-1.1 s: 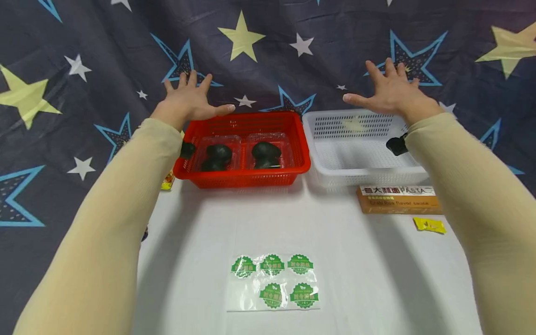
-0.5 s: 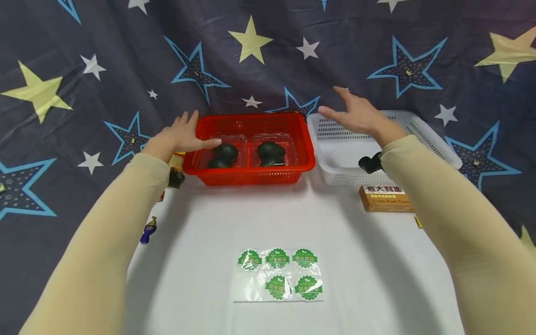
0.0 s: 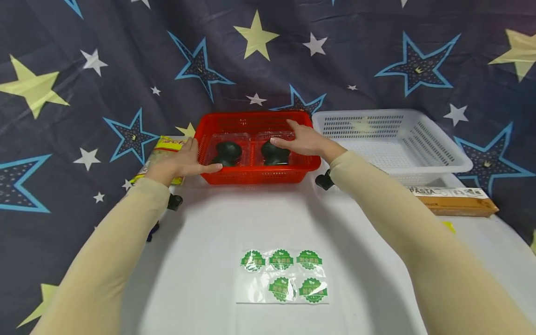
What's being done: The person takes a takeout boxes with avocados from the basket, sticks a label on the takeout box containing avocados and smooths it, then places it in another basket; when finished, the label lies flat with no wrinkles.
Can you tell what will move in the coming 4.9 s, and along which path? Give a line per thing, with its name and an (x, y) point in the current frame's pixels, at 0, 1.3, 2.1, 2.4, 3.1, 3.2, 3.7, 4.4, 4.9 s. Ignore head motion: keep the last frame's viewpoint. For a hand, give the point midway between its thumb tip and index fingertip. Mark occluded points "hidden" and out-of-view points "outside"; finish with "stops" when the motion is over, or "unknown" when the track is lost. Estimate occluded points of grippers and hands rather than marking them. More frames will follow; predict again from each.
clear plastic takeout box with two avocados: (275, 153) (274, 147) (280, 144) (289, 126) (309, 166) (312, 191) (305, 213) (298, 211) (298, 211)
right hand: (288, 130) (284, 137) (284, 132) (298, 112) (336, 154) (339, 176) (329, 207) (322, 202) (322, 203)

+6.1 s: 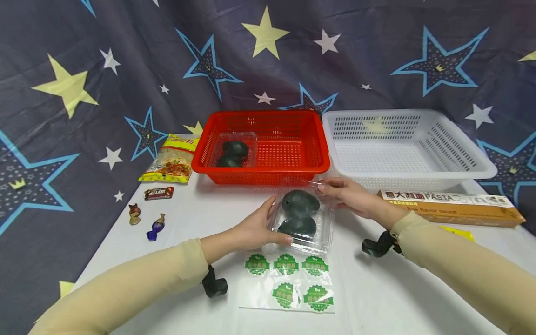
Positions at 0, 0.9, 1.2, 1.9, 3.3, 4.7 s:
round green and white label sticker: (257, 264) (257, 264) (257, 264) (257, 264) (257, 264) (266, 244)
left hand: (292, 216) (276, 196) (275, 194) (273, 198) (260, 258) unknown
right hand: (328, 188) (341, 216) (341, 220) (338, 202) (289, 273) (272, 246)

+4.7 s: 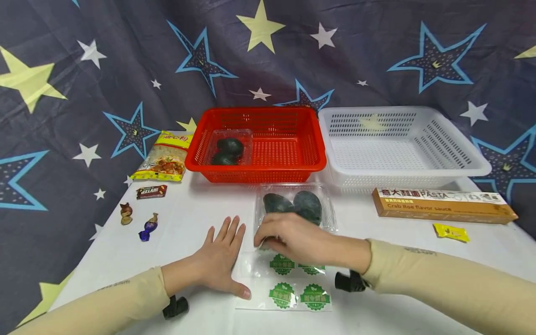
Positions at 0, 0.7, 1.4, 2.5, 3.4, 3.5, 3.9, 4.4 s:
round green and white label sticker: (263, 245) (293, 198) (292, 200) stops
right hand: (268, 246) (297, 197) (296, 201) (310, 215) (293, 217) unknown

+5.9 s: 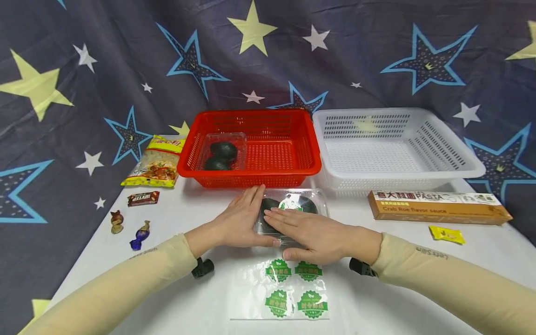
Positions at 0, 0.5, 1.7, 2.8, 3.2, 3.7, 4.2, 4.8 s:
right hand: (283, 238) (295, 226) (281, 222) (292, 236) (286, 235) (301, 227) (288, 225) (295, 234)

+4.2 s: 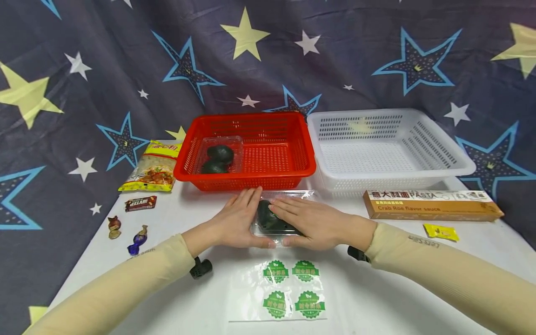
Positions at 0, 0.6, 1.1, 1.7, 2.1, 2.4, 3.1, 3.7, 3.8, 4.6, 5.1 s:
clear plastic takeout box with two avocados: (285, 217) (285, 217) (285, 217) (285, 217) (283, 217) (283, 218) (283, 218) (288, 216) (291, 216) (306, 219) (324, 221)
round green and white label sticker: (283, 211) (283, 211) (283, 211) (283, 211) (283, 210) (282, 210) (284, 207) (287, 206) (289, 206) (304, 208) (320, 212)
right hand: (284, 226) (290, 235) (303, 235) (309, 223) (323, 214) (321, 216) (328, 206) (331, 208) (332, 209) (346, 202) (360, 203)

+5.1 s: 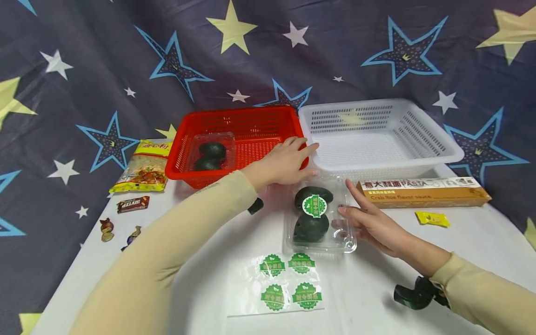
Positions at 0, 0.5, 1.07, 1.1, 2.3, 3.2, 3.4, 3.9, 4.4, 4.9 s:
clear plastic takeout box with two avocados: (318, 214) (336, 217) (444, 170) (445, 161) (343, 147) (340, 148) (339, 148) stops
round green and white label sticker: (314, 206) (329, 210) (426, 159) (428, 150) (332, 140) stops
right hand: (352, 195) (368, 197) (474, 129) (474, 122) (359, 123) (363, 146) (363, 147) (363, 147) (356, 142) (304, 147)

